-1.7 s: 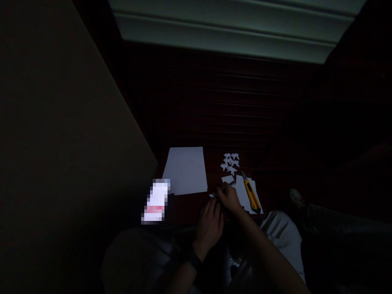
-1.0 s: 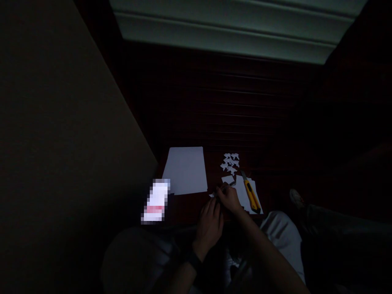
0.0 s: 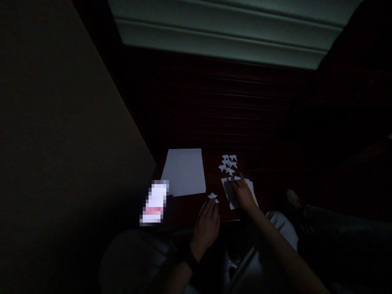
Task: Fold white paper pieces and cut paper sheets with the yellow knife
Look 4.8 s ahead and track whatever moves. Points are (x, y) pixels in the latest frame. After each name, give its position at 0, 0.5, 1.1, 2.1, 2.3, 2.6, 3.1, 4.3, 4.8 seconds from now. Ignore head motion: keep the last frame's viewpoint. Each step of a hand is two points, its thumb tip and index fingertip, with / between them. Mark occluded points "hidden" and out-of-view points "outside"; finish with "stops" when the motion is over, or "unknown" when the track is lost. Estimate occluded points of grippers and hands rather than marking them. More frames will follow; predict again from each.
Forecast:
left hand: (219, 216)/(220, 204) (226, 220)/(222, 205) (209, 217)/(211, 203) (215, 249)/(219, 246) (216, 250)/(220, 249) stops
right hand: (236, 190)/(229, 182) (233, 187)/(227, 180) (219, 211)/(216, 198) (217, 206)/(216, 194) (217, 206)/(216, 194) (217, 206)/(216, 195) (217, 206)/(216, 195) (219, 206)/(217, 197) (222, 195)/(221, 202)

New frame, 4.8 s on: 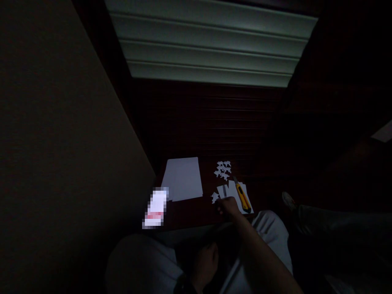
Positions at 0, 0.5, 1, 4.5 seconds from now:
small folded white paper piece: (215, 197) (212, 166) stops
white paper sheet: (182, 179) (182, 179) (182, 179) (196, 190)
left hand: (215, 252)/(219, 253) (215, 253)/(219, 255) (215, 253)/(220, 256) (211, 248)/(214, 247)
right hand: (218, 199)/(218, 206) (220, 202)/(219, 209) (216, 198)/(216, 206) (211, 191)/(213, 193)

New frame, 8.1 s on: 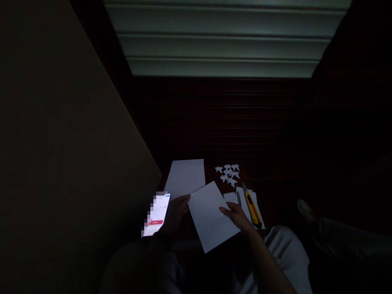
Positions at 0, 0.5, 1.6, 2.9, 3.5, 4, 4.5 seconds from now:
left hand: (189, 197)/(190, 197) (186, 191)/(188, 196) (186, 197)/(183, 199) (186, 201)/(188, 199) (194, 199)/(200, 198) (199, 206)/(199, 206) (198, 204)/(196, 197)
right hand: (224, 208)/(220, 209) (224, 209)/(221, 212) (222, 213)/(219, 212) (226, 211)/(221, 203) (222, 209)/(219, 203) (221, 214)/(215, 208) (220, 215)/(217, 203)

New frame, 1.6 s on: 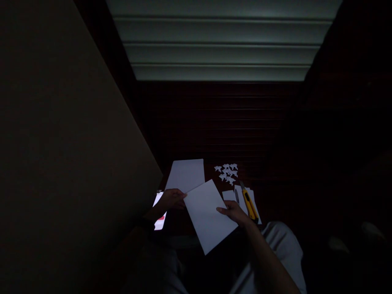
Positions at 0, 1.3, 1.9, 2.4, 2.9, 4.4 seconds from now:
left hand: (186, 194)/(183, 197) (187, 198)/(188, 197) (194, 196)/(200, 196) (199, 203)/(199, 204) (197, 201)/(196, 195) (196, 207)/(194, 198)
right hand: (220, 209)/(218, 209) (225, 207)/(220, 201) (221, 206)/(218, 201) (220, 211)/(215, 206) (219, 211)/(216, 200) (209, 223)/(209, 206)

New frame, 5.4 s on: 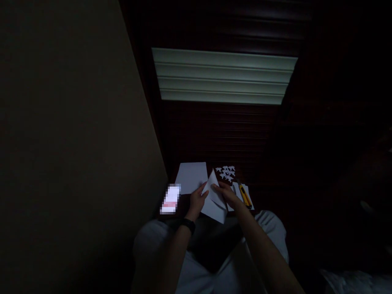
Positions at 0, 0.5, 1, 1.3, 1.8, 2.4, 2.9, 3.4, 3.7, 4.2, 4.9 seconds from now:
left hand: (210, 191)/(207, 183) (212, 189)/(211, 182) (213, 190)/(211, 182) (211, 190)/(211, 183) (208, 192)/(206, 185) (210, 197)/(208, 189) (210, 198)/(208, 190) (209, 198)/(208, 190) (203, 195)/(199, 188) (210, 195)/(209, 187) (212, 174)/(212, 170)
right hand: (216, 187)/(213, 185) (216, 186)/(215, 181) (217, 186)/(216, 180) (216, 187)/(215, 182) (213, 188)/(214, 180) (217, 193)/(219, 184) (217, 195)/(218, 187) (217, 195)/(219, 187) (220, 197)/(220, 189) (222, 190)/(222, 183) (215, 186)/(215, 181)

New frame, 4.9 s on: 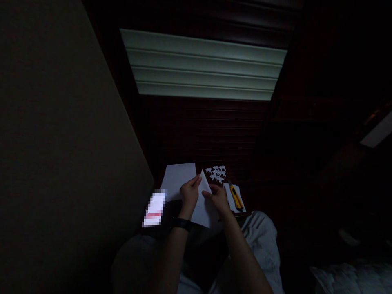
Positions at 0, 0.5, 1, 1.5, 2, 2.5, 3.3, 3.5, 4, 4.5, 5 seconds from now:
white paper sheet: (204, 204) (203, 201) (203, 202) (203, 199) stops
left hand: (201, 180)/(200, 175) (202, 178)/(202, 172) (205, 184)/(208, 178) (202, 183)/(204, 176) (198, 182)/(199, 175) stops
right hand: (205, 192)/(205, 186) (204, 187)/(204, 184) (208, 178)/(207, 176) (206, 174)/(205, 174) (201, 172)/(202, 173) (201, 170)/(201, 173) (200, 169)/(202, 172) (199, 168)/(202, 171) stops

